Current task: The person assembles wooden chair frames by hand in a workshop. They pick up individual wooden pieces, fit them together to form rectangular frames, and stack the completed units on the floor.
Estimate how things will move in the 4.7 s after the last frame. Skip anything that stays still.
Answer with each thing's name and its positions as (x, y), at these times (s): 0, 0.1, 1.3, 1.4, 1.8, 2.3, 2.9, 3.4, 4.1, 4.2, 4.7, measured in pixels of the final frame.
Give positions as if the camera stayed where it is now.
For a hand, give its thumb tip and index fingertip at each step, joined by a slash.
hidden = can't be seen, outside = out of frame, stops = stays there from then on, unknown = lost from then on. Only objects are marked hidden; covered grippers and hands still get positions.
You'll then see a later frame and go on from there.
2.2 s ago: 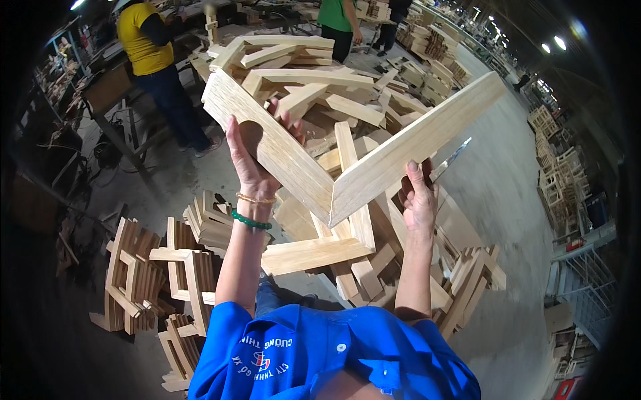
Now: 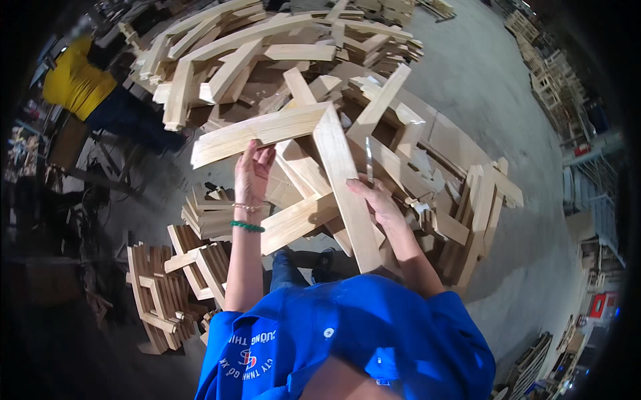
L-shaped wooden frame piece: (333, 142) (338, 140) (417, 136) (423, 136) (410, 145) (407, 131) (410, 118) stops
L-shaped wooden frame piece: (225, 43) (225, 43) (225, 43) (225, 43) (225, 43) (211, 44) (319, 58) (308, 57) (255, 91) stops
slim metal utility knife: (369, 160) (373, 158) hidden hidden (422, 145) (425, 138) (369, 10) (341, 15) (263, 117) (259, 116) (249, 118)
left hand: (256, 139)/(263, 137) (255, 139)/(262, 136) (200, 206)/(209, 203) (195, 211)/(203, 207) (162, 154)/(168, 152) (169, 116)/(176, 113) (220, 197)/(263, 187) (274, 163)/(292, 157) (252, 158)/(259, 151) (253, 157)/(260, 150) (251, 152)/(260, 148)
right hand: (353, 183)/(349, 181) (352, 183)/(348, 180) (413, 146)/(402, 152) (421, 144)/(419, 149) (410, 152)/(420, 150) (415, 137)/(416, 135) (319, 25)/(339, 4) (295, 43)/(311, 20) (279, 114)/(275, 115) (275, 114)/(272, 114) (256, 112)/(262, 111)

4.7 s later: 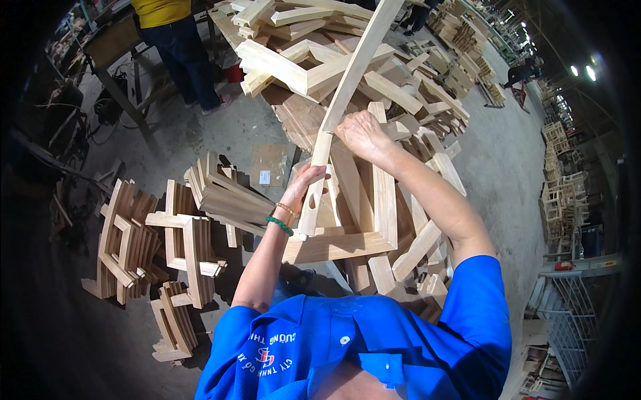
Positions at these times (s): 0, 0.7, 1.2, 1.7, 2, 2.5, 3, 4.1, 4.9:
slim metal utility knife: (335, 132) (347, 137) (342, 133) (340, 134) (335, 134) (335, 133) (323, 129) stops
right hand: (345, 130)/(348, 132) (368, 146)/(358, 140) (357, 136)/(349, 134) (355, 140)/(346, 135) (350, 138)/(343, 133) (351, 140)/(343, 132) (338, 131)/(328, 122) (336, 129)/(331, 125) (334, 119)/(340, 120)

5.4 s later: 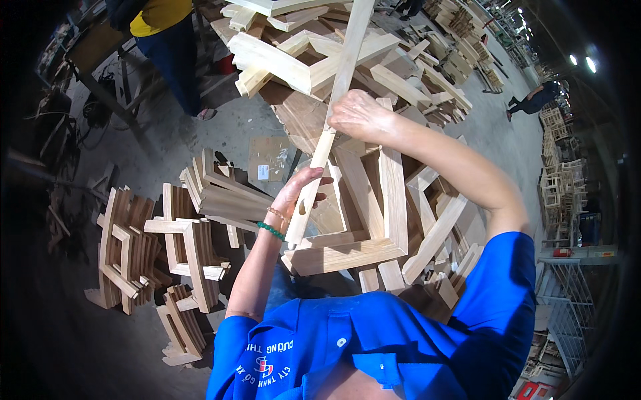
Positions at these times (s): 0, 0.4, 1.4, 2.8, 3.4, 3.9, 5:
L-shaped wooden frame piece: (342, 85) (335, 92) (343, 93) (499, 241) (484, 278) (474, 217) (502, 203)
slim metal utility knife: (333, 126) (336, 123) (345, 137) (486, 248) (443, 299) hidden (498, 163)
left hand: (320, 168)/(322, 169) (317, 168)/(321, 172) (320, 170)/(323, 171) (358, 217)/(358, 170) (406, 228)/(419, 199) (428, 213)/(430, 201) (424, 279)/(425, 258)
right hand: (342, 121)/(347, 121) (349, 118)/(353, 117) (363, 146)/(356, 139) (482, 261)/(485, 254) (432, 313)/(426, 299) (431, 289)/(445, 274) (483, 157)/(473, 159)

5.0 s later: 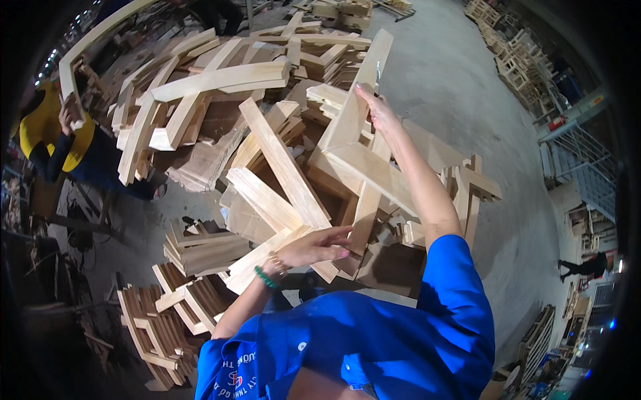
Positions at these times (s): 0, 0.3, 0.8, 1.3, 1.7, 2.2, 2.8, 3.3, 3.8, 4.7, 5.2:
L-shaped wooden frame piece: (347, 125) (322, 139) (325, 133) stops
L-shaped wooden frame piece: (148, 69) (148, 69) (148, 69) (199, 101) (222, 122) (229, 121) (268, 129) (324, 142) (371, 197) (363, 144) (393, 148)
slim metal utility knife: (378, 78) (342, 105) (289, 76) (190, 87) (192, 63) (274, 102) (333, 126) (359, 186) (413, 244) (410, 165) hidden
left hand: (344, 251)/(348, 225) (245, 273)/(248, 254) (200, 281)/(211, 286) (163, 262)/(167, 260) (121, 214)/(95, 195) (186, 223)/(193, 211) (226, 217)/(230, 206) (236, 191)/(253, 184) (349, 209)/(343, 213) (336, 197)/(336, 189) (196, 129)/(215, 118)
right hand: (351, 85)/(352, 93) (328, 106)/(335, 116) (277, 93)/(280, 102) (171, 93)/(179, 97) (163, 97)/(168, 100) (236, 111)/(241, 122) (286, 132)/(289, 142) (323, 188)/(321, 187) (408, 254)/(401, 254) (415, 173)/(432, 132) (386, 159)/(398, 159)

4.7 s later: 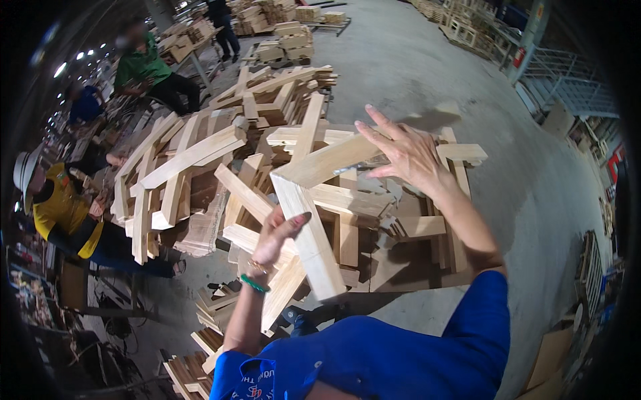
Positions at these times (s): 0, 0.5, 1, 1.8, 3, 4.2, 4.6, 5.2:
L-shaped wooden frame piece: (319, 166) (360, 157) (354, 165) (343, 153) stops
L-shaped wooden frame piece: (175, 165) (175, 165) (175, 165) (182, 171) (322, 134) (398, 216) (351, 143) (298, 147)
slim metal utility knife: (359, 168) hidden hidden (323, 162) (445, 165) (436, 236) hidden hidden
left hand: (304, 220)/(306, 214) (181, 201)/(195, 188) (167, 241)/(174, 231) (160, 250)/(144, 247) (285, 265)/(326, 272) (309, 274)/(296, 238) (332, 249)/(296, 231) (310, 261)/(309, 245)
right hand: (369, 173)/(365, 130) (355, 170)/(370, 165) (341, 159)/(359, 160) (307, 169)/(307, 175) (416, 171)/(404, 167) (439, 241)/(448, 226) (299, 220)/(324, 178) (333, 190)/(325, 167)

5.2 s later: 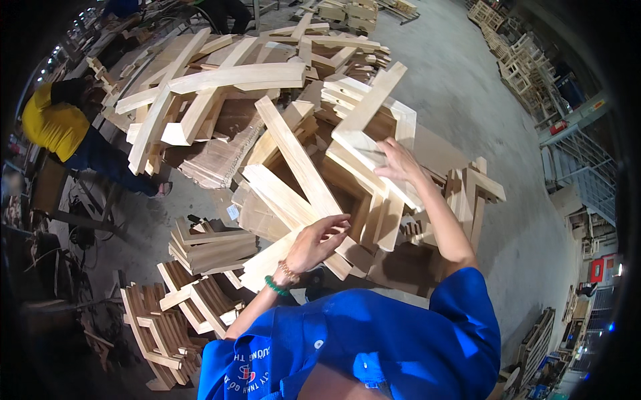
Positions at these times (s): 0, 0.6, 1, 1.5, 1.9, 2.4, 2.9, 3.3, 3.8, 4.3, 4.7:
L-shaped wooden frame piece: (361, 114) (352, 125) stops
L-shaped wooden frame piece: (212, 79) (217, 82) (209, 82) (247, 93) (293, 105) (360, 93) (368, 106) (410, 127) (418, 158) (409, 138) (413, 144)
slim metal utility knife: hidden hidden (359, 179) (418, 149) (452, 166) (496, 200) (507, 223) (478, 267) hidden hidden hidden
left hand: (345, 235)/(347, 218) (166, 148)/(145, 140) (174, 169)/(150, 160) (218, 210)/(180, 199) (249, 216)/(211, 202) (303, 232)/(316, 220) (317, 238)/(345, 250) (316, 221)/(298, 170) (308, 146)/(288, 80) (232, 203)/(230, 179) (228, 175)/(220, 157)
right hand: (379, 170)/(379, 144) (376, 175)/(378, 168) (334, 174)/(329, 174) (397, 139)/(385, 125) (433, 156)/(418, 139) (478, 179)/(468, 151) (484, 206)/(476, 192) (473, 235)/(487, 218) (417, 198)/(431, 173) (405, 146)/(421, 141) (431, 146)/(439, 143)

